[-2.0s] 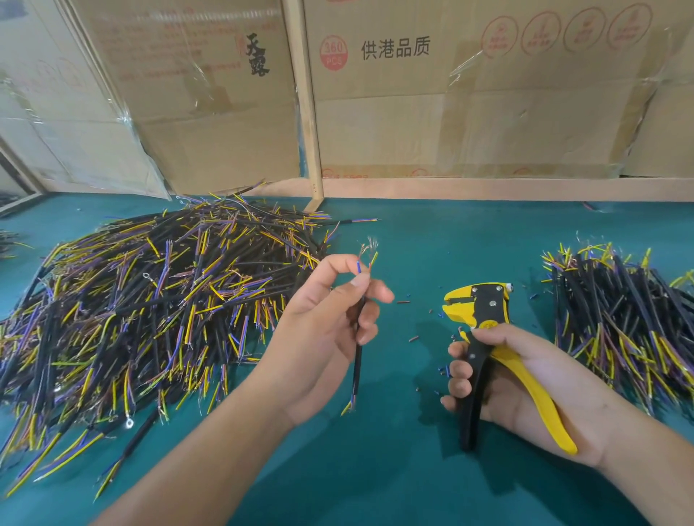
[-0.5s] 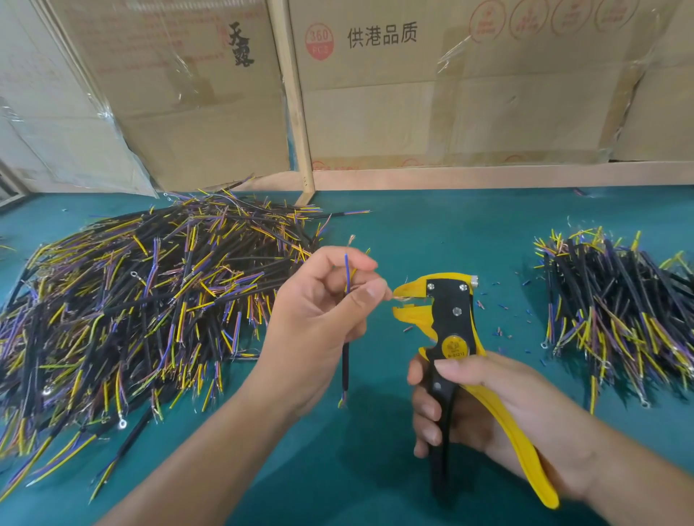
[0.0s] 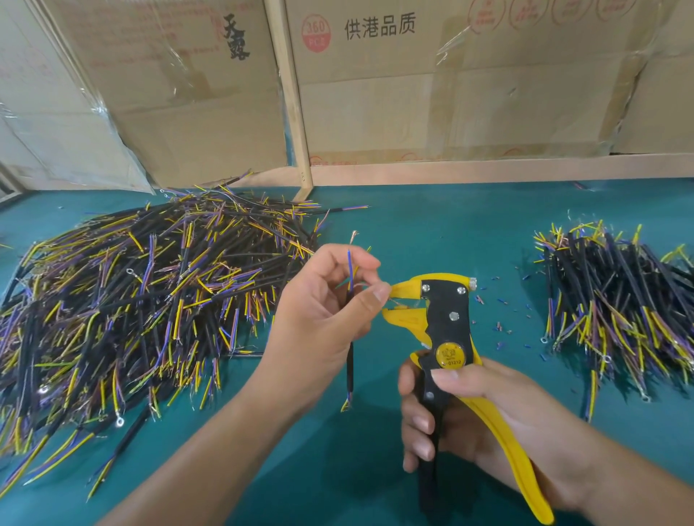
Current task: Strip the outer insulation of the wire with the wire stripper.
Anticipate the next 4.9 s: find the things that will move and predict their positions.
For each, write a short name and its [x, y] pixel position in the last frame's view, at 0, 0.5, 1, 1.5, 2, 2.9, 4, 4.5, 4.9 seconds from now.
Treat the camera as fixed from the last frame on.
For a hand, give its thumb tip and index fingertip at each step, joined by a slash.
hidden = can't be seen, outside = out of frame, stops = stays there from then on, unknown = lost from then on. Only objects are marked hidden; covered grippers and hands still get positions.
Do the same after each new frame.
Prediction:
yellow and black wire stripper: [457, 347] [461, 351] [465, 354] [482, 336] [479, 321] [491, 323] [488, 325] [503, 309] [481, 322]
black cable with colored inner wires: [350, 325] [351, 327] [351, 327] [348, 323] [353, 310] [385, 332] [373, 332] [367, 336] [371, 313]
left hand: [382, 288]/[379, 271] [382, 284]/[375, 270] [382, 285]/[376, 271] [378, 279]/[375, 267] [396, 296]/[395, 282] [426, 322]/[431, 321] [412, 329]/[417, 338] [399, 302]/[416, 306] [390, 297]/[407, 302]

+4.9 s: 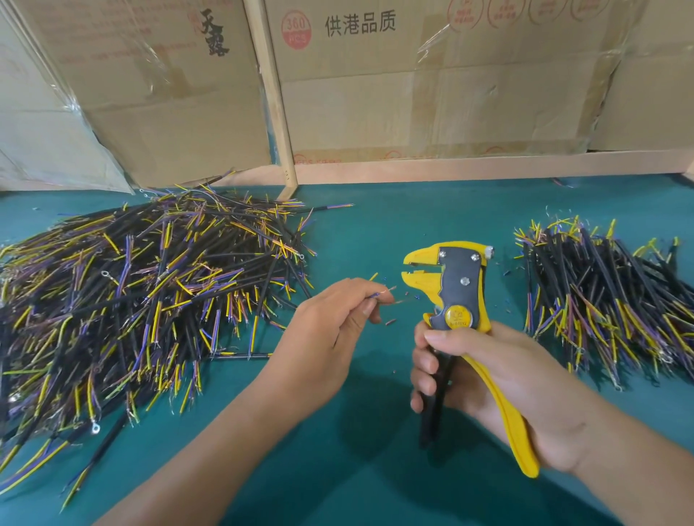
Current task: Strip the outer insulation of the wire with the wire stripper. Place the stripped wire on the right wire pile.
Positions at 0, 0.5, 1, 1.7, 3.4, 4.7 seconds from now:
yellow and black wire stripper: [459, 319] [444, 336] [449, 342] [459, 331] [456, 334] [469, 318]
black cable with colored inner wires: [352, 311] [349, 309] [353, 313] [352, 324] [327, 308] [339, 327]
left hand: [371, 296]/[388, 300] [365, 291]/[375, 299] [364, 301]/[374, 314] [378, 308]/[370, 325] [362, 287]/[366, 301] [355, 264]/[374, 276]
right hand: [419, 342]/[413, 347] [412, 364]/[410, 376] [406, 358]/[407, 390] [413, 333]/[421, 381] [422, 190]/[370, 253] [450, 299]/[407, 315]

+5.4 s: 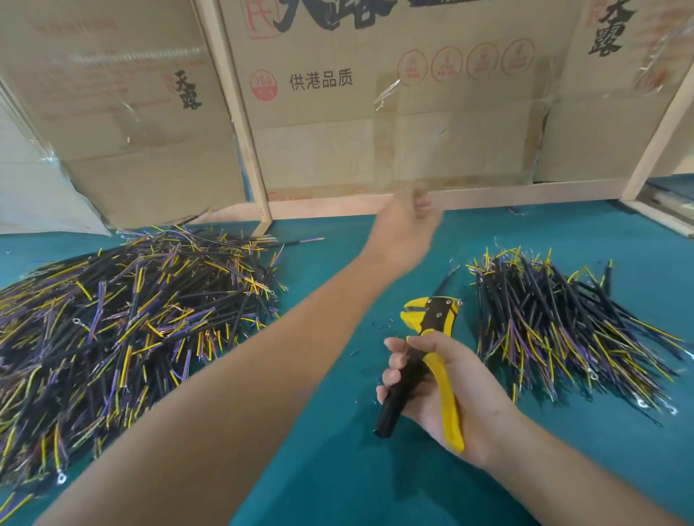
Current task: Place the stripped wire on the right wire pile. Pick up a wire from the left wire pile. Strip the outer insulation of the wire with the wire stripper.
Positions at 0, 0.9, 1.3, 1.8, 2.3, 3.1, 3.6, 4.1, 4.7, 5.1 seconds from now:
yellow and black wire stripper: [427, 347] [413, 270] [454, 278] [409, 296] [421, 291] stops
black cable with colored inner wires: hidden hidden hidden hidden hidden [263, 307] [294, 329] [278, 321] [285, 333] [290, 331]
left hand: [434, 209]/[431, 199] [243, 314]/[241, 321] [236, 328]/[238, 330] [246, 333]/[247, 320] [246, 329]/[255, 321] [259, 288]/[247, 295] [302, 308]/[284, 309] [296, 302]/[303, 317] [295, 306]/[307, 303] [277, 296]/[285, 284]
right hand: [401, 343]/[382, 342] [400, 278]/[384, 274] [432, 274]/[438, 277] [390, 310]/[395, 300] [407, 309]/[396, 304] stops

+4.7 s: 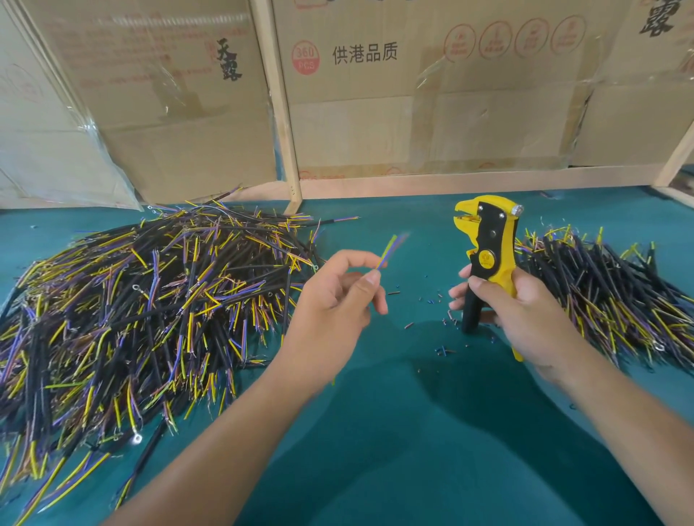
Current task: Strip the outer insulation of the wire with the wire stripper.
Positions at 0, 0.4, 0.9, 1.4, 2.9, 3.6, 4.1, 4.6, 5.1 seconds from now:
yellow and black wire stripper: [487, 259] [484, 262] [432, 302] [441, 298] [476, 274] [472, 276] [460, 286] [458, 286] [470, 278]
black cable with colored inner wires: [360, 299] [359, 300] [362, 300] [369, 299] [381, 316] [383, 319] [386, 319] [380, 317] [387, 317]
left hand: [369, 274]/[383, 270] [346, 264]/[354, 253] [345, 264]/[356, 247] [352, 269]/[358, 252] [413, 308]/[417, 325] [411, 299]/[423, 323] [415, 304]/[440, 316] [415, 300]/[420, 303] [415, 305]/[415, 310]
right hand: [473, 277]/[460, 273] [471, 279]/[459, 276] [404, 343]/[387, 336] [402, 351]/[388, 330] [445, 287]/[424, 299] [439, 298]/[419, 299] [423, 309]/[404, 308] [425, 312]/[407, 310] [438, 304]/[414, 301]

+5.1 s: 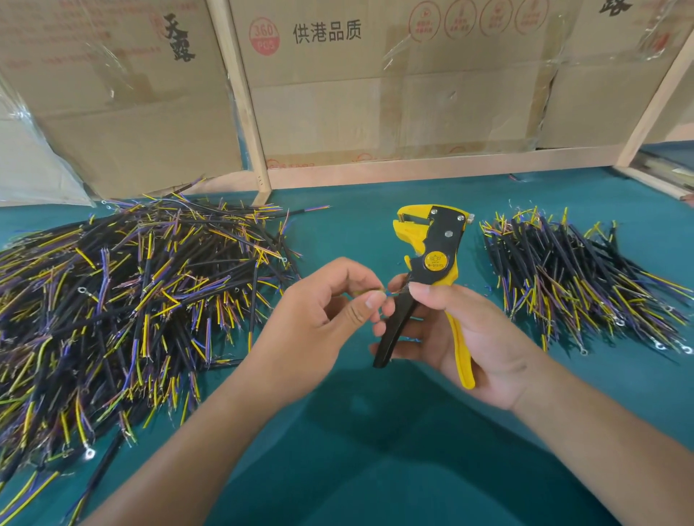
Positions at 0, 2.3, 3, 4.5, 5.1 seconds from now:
yellow and black wire stripper: [436, 262] [411, 294] [414, 297] [419, 300] [415, 304]
black cable with colored inner wires: [352, 307] [292, 272] [292, 274] stops
left hand: [381, 293]/[382, 298] [316, 259]/[322, 265] [322, 265]/[330, 267] [317, 272]/[327, 271] [324, 273]/[330, 272]
right hand: [404, 291]/[382, 289] [388, 324]/[359, 344] [385, 332]/[395, 353] [401, 326]/[385, 338] [399, 332]/[376, 344]

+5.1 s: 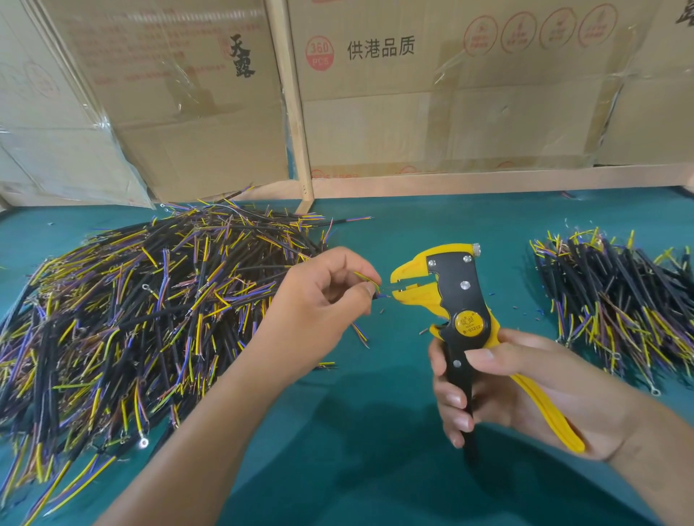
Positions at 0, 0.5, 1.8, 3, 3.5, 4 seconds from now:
right hand: [450, 352]/[424, 362] [448, 353]/[430, 376] unknown

